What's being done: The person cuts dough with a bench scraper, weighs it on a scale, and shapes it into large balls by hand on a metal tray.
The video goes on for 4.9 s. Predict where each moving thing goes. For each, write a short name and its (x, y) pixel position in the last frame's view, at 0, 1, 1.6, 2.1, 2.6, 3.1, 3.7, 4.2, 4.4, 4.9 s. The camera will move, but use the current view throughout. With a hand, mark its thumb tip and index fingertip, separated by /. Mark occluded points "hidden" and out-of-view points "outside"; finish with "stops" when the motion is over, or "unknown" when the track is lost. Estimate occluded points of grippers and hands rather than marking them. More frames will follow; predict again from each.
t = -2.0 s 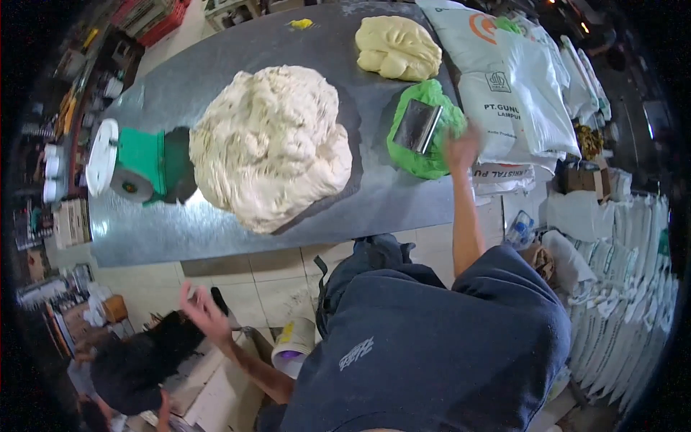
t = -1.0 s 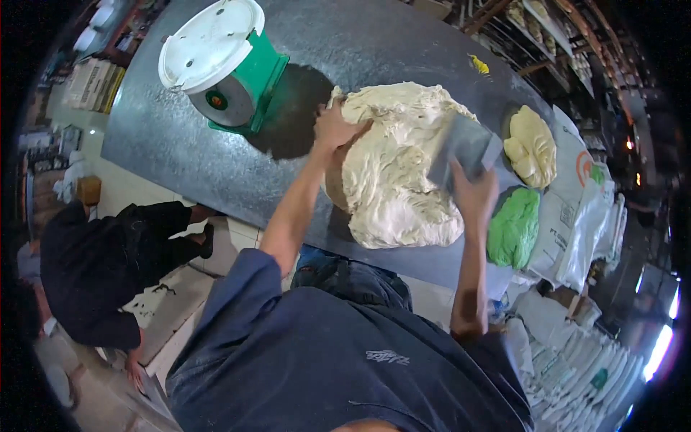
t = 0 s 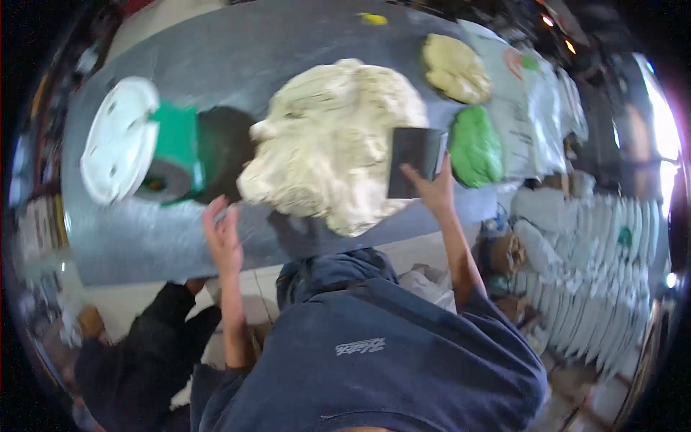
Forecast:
metal bench scraper: (416, 162) (283, 149) (314, 134) (323, 200) (293, 149) (187, 45) (392, 154) (338, 198) (309, 169) (321, 208)
large mass of white dough: (337, 146) (364, 141) (364, 135) (357, 140) stops
large white dough portion: hidden (294, 212) (290, 211) (264, 242) (227, 210) (166, 102) (155, 80) (131, 110) stops
small white dough piece: hidden hidden hidden hidden hidden hidden hidden (328, 217) (313, 227) (176, 84)
left hand: (232, 211)/(221, 199) (281, 246)/(265, 240) (277, 226)/(267, 213) (228, 273)/(217, 265) (149, 253)/(161, 219) (78, 115)/(96, 89) (100, 126)/(96, 127) (327, 217)/(314, 208) (301, 235)/(288, 233) (143, 77)/(151, 72)
right hand: (405, 167)/(436, 142) (298, 154)/(294, 144) (322, 149)/(332, 132) (332, 211)/(338, 197) (289, 173)/(286, 166) (195, 52)/(200, 42) (388, 148)/(410, 139) (347, 213)/(354, 195) (314, 194)/(323, 179) (313, 216)/(339, 193)

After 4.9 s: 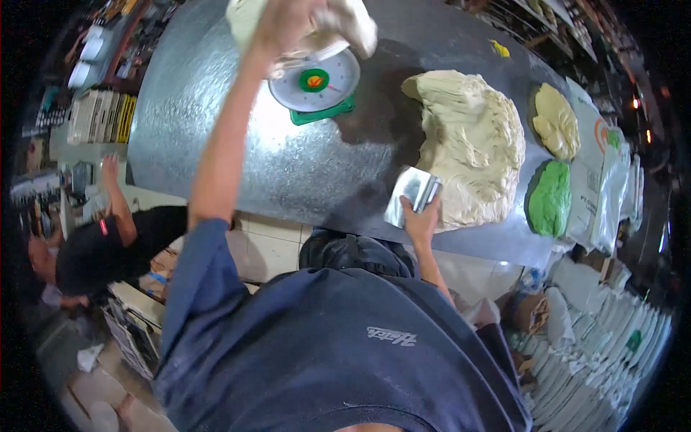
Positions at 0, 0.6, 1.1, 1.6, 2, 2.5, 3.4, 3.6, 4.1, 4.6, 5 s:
metal bench scraper: (412, 197) (446, 211) (409, 197) (446, 212) (462, 166) stops
large white dough portion: (259, 22) (259, 22) (259, 22) (259, 22) (259, 22) outside (233, 149) (240, 149) (236, 88) (257, 137) (231, 136)
small white dough piece: hidden (418, 209) (378, 103) hidden hidden hidden hidden hidden hidden hidden hidden
left hand: outside/(327, 1) (420, 225)/(409, 209) (372, 116)/(359, 90) (214, 55)/(224, 52) (269, 126)/(267, 124) outside (181, 157)/(168, 160) (211, 122)/(193, 116) (162, 118)/(189, 94) (171, 166)/(194, 172) (201, 103)/(195, 90)
right hand: (402, 200)/(431, 190) (445, 226)/(458, 212) (402, 209)/(422, 201) (443, 211)/(469, 205) (464, 166)/(484, 161) outside (204, 137)/(220, 100) (212, 130)/(225, 89) (172, 124)/(193, 87) (223, 20)/(243, 20) (197, 113)/(231, 87)

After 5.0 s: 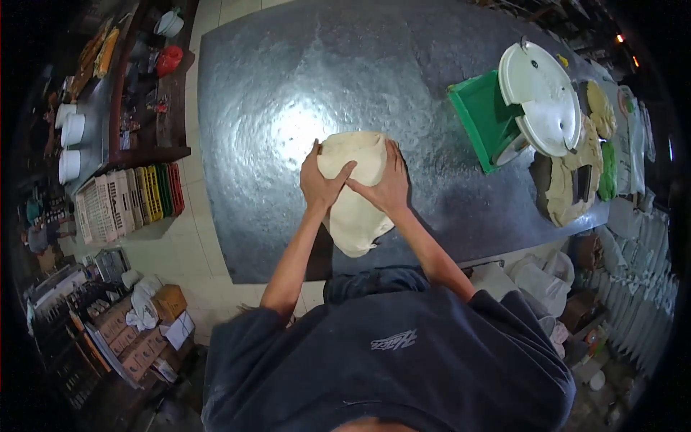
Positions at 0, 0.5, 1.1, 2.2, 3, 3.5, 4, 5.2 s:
metal bench scraper: (581, 184) (581, 184) (581, 184) (581, 184) (581, 184) (581, 184) (581, 184) (565, 93)
large white dough portion: (356, 189) (406, 144) (335, 229) (390, 252) (292, 110) (242, 48) (261, 52) (235, 54)
left hand: (345, 167)/(312, 149) (423, 190)/(405, 164) (296, 300)/(304, 297) (351, 273)/(349, 251) (221, 127)/(242, 105) outside (262, 51)/(249, 53) (559, 120)/(537, 108)
right hand: (351, 182)/(389, 143) (423, 210)/(432, 164) (416, 136)/(432, 118) (410, 257)/(411, 238) (347, 57)/(316, 66) (393, 134)/(399, 138) (503, 185)/(503, 191) (560, 103)/(560, 96)

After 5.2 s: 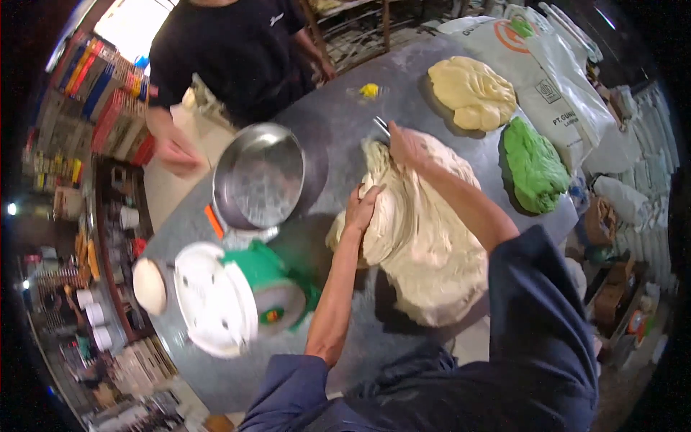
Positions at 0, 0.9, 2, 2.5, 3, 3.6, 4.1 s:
metal bench scraper: (383, 127) (360, 190) (357, 289) (236, 262) (365, 293) (455, 266) (362, 267)
large white dough portion: (373, 211) (369, 267) (344, 340) (215, 361) (208, 302) stops
left hand: (374, 190)/(355, 189) (343, 263)/(320, 257) (315, 350)/(316, 349) (146, 336)/(158, 324) (168, 288)/(161, 277) (358, 313)/(337, 305) (372, 296)/(366, 289)
right hand: (383, 149)/(382, 136) (365, 205)/(371, 189) (370, 298)/(371, 285) (259, 286)/(253, 263) (364, 286)/(384, 264) (451, 268)/(455, 250) (381, 276)/(381, 262)

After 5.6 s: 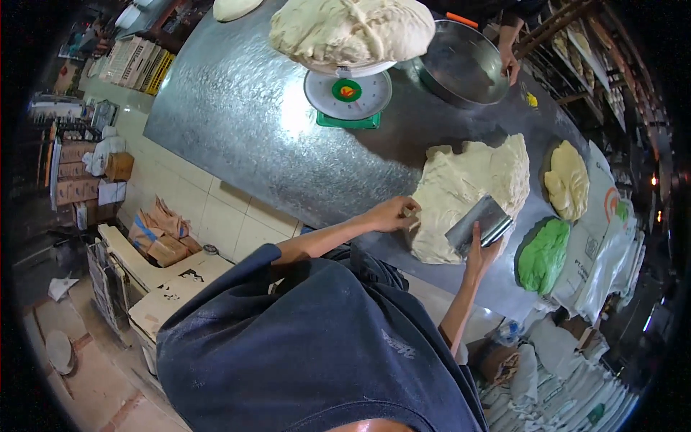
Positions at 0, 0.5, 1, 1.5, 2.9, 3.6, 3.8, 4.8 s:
metal bench scraper: (478, 227) (455, 178) stops
large white dough portion: (351, 30) (351, 30) (333, 21) (233, 96) (224, 86) (212, 74) (222, 84) (181, 142)
left hand: (413, 215)/(412, 202) (300, 15)/outside (335, 38)/(315, 5) (192, 129)/(175, 128) (206, 129)/(221, 103) (212, 81)/(215, 67) (241, 82)/(259, 59) (184, 127)/(198, 144)
right hand: (478, 222)/(496, 220) (487, 86)/(491, 99) outside (172, 26)/(202, 18) (221, 139)/(244, 116) (230, 86)/(262, 74) (254, 94)/(286, 82) (217, 132)/(232, 134)

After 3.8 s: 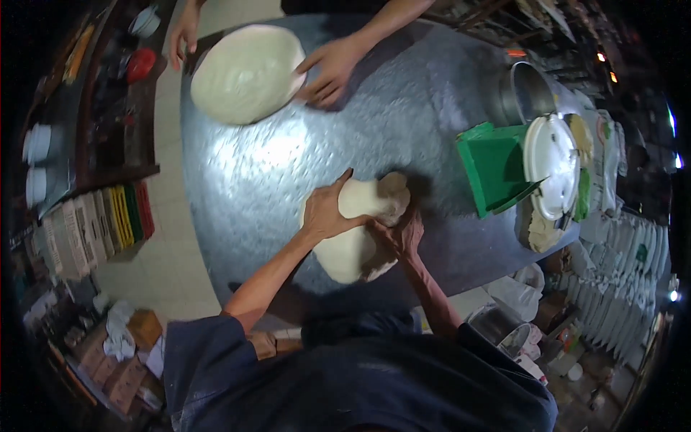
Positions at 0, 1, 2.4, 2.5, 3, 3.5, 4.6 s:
metal bench scraper: (575, 235) (575, 235) (575, 235) (575, 235) (575, 224) (580, 198) (577, 208)
large white dough portion: (358, 227) (385, 325) (274, 59) (286, 61) (359, 59) stops
left hand: (392, 217)/(377, 168) (330, 296)/(343, 293) (273, 60)/(258, 39) (308, 63)/(293, 41) (404, 240)/(378, 227) (561, 207)/(562, 178) (522, 266)/(509, 259)
right hand: (394, 215)/(435, 193) (398, 283)/(396, 268) (390, 222)/(395, 223) (418, 240)/(419, 243) (567, 215)/(573, 226) (571, 203)/(575, 194) (566, 208)/(573, 199)

